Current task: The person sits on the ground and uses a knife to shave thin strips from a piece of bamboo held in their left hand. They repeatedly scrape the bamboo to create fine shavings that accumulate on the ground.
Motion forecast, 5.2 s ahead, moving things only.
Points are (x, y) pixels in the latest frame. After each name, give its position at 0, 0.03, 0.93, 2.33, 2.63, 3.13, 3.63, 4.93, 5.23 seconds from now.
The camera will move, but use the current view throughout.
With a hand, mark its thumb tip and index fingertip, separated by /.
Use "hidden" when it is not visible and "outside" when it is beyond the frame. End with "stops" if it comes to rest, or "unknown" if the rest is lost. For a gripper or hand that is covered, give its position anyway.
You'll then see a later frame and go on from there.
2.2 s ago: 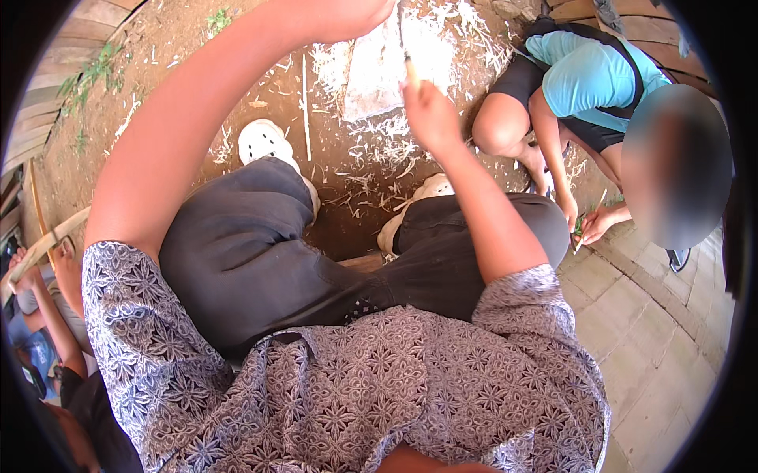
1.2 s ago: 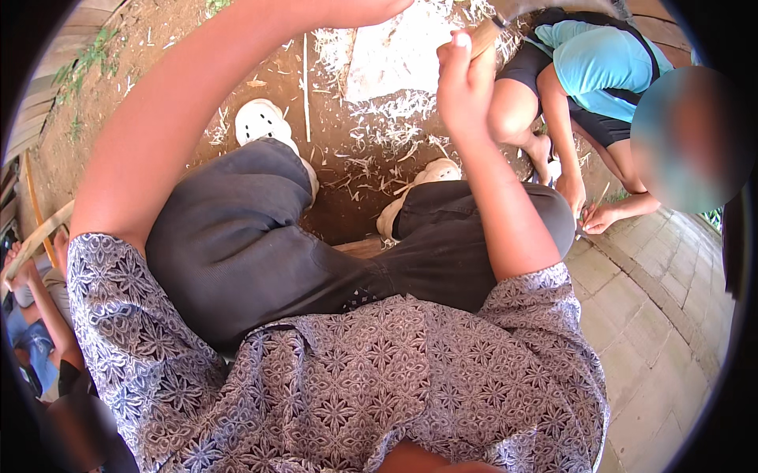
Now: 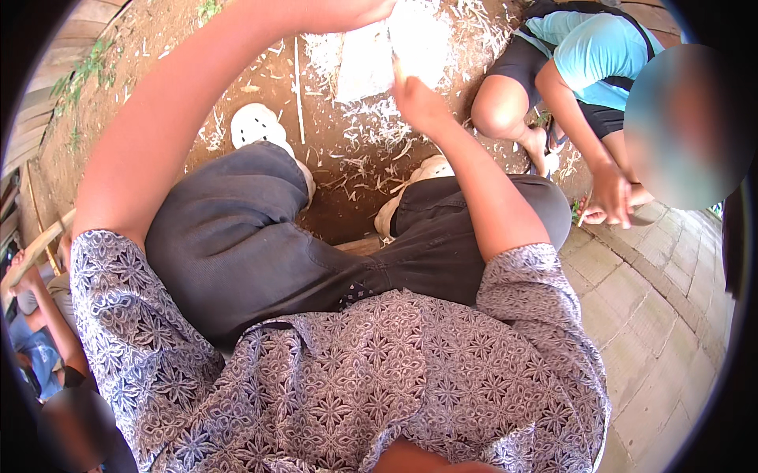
curved knife with wooden handle: (394, 56) (393, 63) (462, 17) (454, 11) (424, 12) (391, 70) outside (446, 15) (433, 14)
thin bamboo stick: hidden hidden hidden (394, 3) outside (381, 1) outside (379, 7) (382, 16)
right hand: (397, 70)/(408, 81) (385, 81)/(401, 94) (416, 56)/(414, 68) (422, 44)/(420, 44) (408, 57)/(405, 56) (389, 83)/(397, 83) (423, 42)/(413, 38) (422, 46)/(410, 57) (409, 50)/(404, 52)

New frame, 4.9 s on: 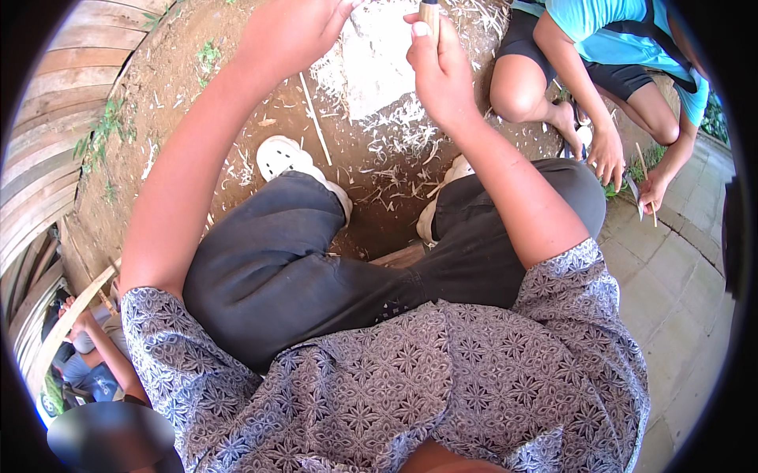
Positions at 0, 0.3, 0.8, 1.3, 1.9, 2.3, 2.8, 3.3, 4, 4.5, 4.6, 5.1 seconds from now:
curved knife with wooden handle: (429, 9) (416, 12) (394, 68) (421, 8) (402, 20) (402, 28) (393, 70) (400, 41) (393, 56) (397, 68) (398, 71) (400, 20)
left hand: (348, 5)/(328, 11) (353, 9)/(334, 14) (337, 5)/(319, 10) (348, 7)/(330, 14) outside/(323, 11) outside/(313, 4) outside/(330, 8) outside/(323, 8) (344, 7)/(330, 19) (336, 3)/(315, 15) (337, 2)/(315, 14) outside/(318, 12)
right hand: (413, 48)/(408, 61) (402, 56)/(401, 57) (403, 82)/(410, 88) (412, 48)/(403, 59) (404, 61)/(405, 76) (405, 62)/(404, 79) (393, 77)/(405, 96) (400, 66)/(403, 78) (396, 70)/(403, 89) (431, 42)/(407, 50) (399, 55)/(400, 72) (401, 55)/(397, 73)

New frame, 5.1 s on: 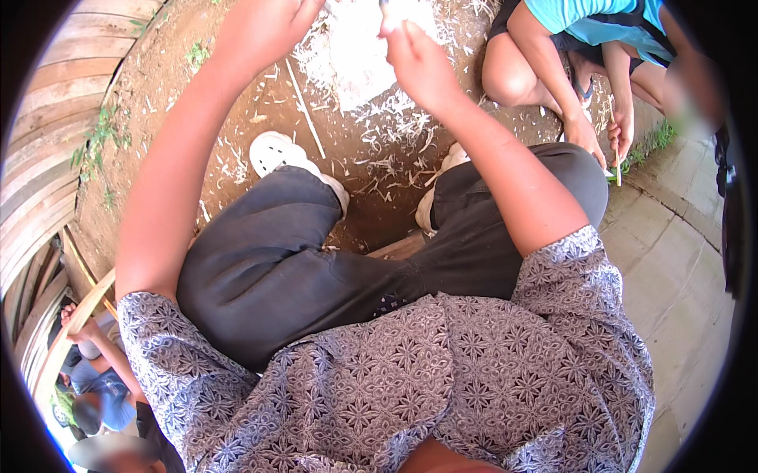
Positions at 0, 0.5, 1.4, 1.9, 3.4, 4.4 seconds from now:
curved knife with wooden handle: (385, 7) (377, 56) (388, 19) (373, 38) (390, 5) (390, 12)
left hand: outside/(299, 5) outside/(292, 9) outside/(295, 18) outside/(296, 18) outside/(287, 21) outside/(289, 15)
right hand: (387, 43)/(385, 61) (375, 62)/(390, 78) (387, 43)/(384, 64) (381, 53)/(389, 73) (389, 45)/(389, 63) (390, 36)/(385, 53)

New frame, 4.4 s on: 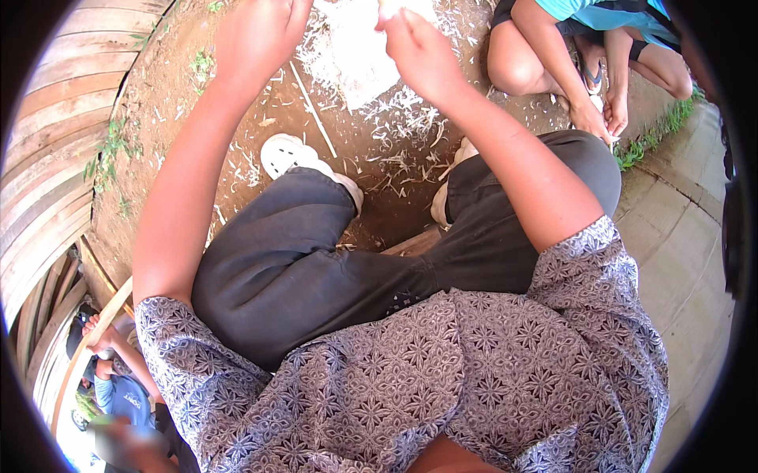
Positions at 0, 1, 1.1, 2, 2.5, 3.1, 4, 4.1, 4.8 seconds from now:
curved knife with wooden handle: (387, 7) (376, 9) (398, 12) (395, 15) (376, 18) (380, 51) outside outside outside
thin bamboo stick: hidden hidden hidden hidden hidden (319, 7) (318, 9) (327, 9) outside
left hand: outside/(286, 19) outside/(283, 14) outside/(283, 17) outside/(283, 16) outside/(287, 15) outside/(287, 18) (307, 22)/(291, 15) (309, 18)/(302, 12) (312, 0)/outside
right hand: (390, 32)/(387, 49) (387, 41)/(388, 59) (389, 34)/(394, 55) (384, 39)/(384, 57) (386, 41)/(393, 69) (387, 69)/(396, 81) (386, 19)/(375, 16) (399, 14)/(391, 6) (417, 37)/(418, 48)

